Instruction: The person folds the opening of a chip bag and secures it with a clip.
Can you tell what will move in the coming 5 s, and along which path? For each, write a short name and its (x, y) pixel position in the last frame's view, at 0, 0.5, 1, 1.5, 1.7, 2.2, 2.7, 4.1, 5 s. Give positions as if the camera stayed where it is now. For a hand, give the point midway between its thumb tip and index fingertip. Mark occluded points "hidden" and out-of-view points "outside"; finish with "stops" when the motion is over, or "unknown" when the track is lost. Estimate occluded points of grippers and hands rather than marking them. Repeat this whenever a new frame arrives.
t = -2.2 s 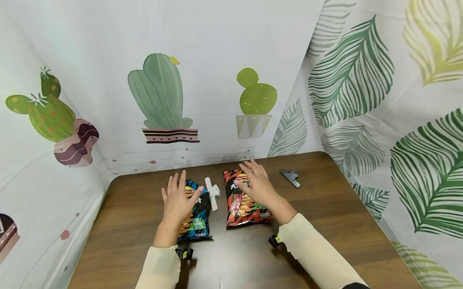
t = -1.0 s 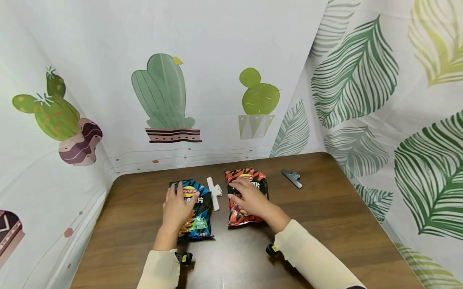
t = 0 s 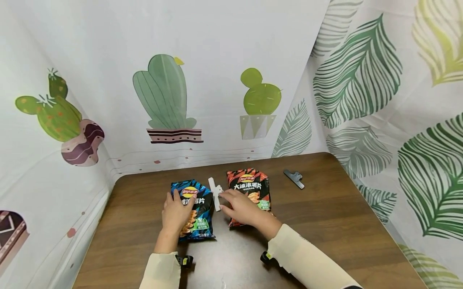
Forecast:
right hand: (221, 201) (215, 206) (213, 208) (212, 209) (211, 208) (210, 208) (211, 204) (217, 196) (218, 194)

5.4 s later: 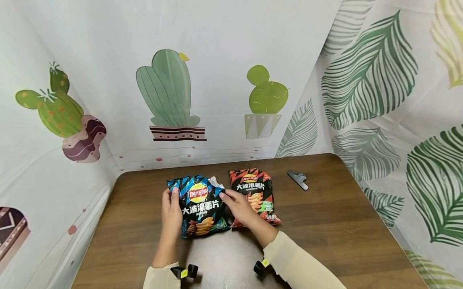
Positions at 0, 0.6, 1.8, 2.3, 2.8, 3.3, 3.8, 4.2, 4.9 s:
left hand: (176, 187) (168, 180) (190, 180) (194, 179) (196, 181) (195, 182) (193, 183) (191, 184) (198, 184)

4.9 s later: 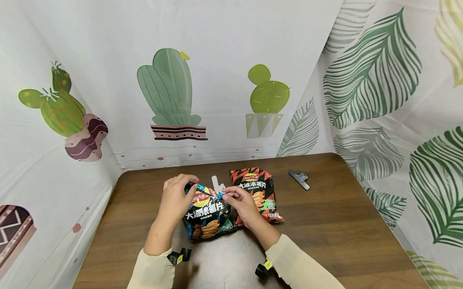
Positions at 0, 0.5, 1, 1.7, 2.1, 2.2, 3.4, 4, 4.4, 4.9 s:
left hand: (198, 184) (198, 184) (196, 184) (194, 186) (194, 187) stops

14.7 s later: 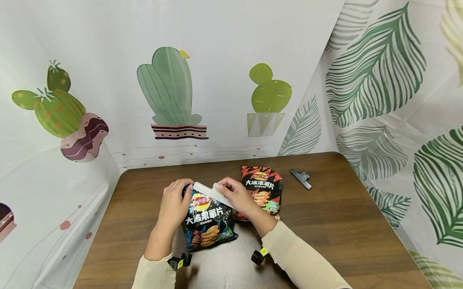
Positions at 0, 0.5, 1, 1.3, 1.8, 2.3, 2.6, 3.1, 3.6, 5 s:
blue chip bag: (208, 217) (207, 217) (207, 217) (207, 217) (207, 216) (206, 213) (207, 211) (207, 208) stops
left hand: (194, 185) (194, 185) (189, 182) (185, 180) (183, 182) (181, 185) (183, 188) (188, 194) (192, 199) (190, 202)

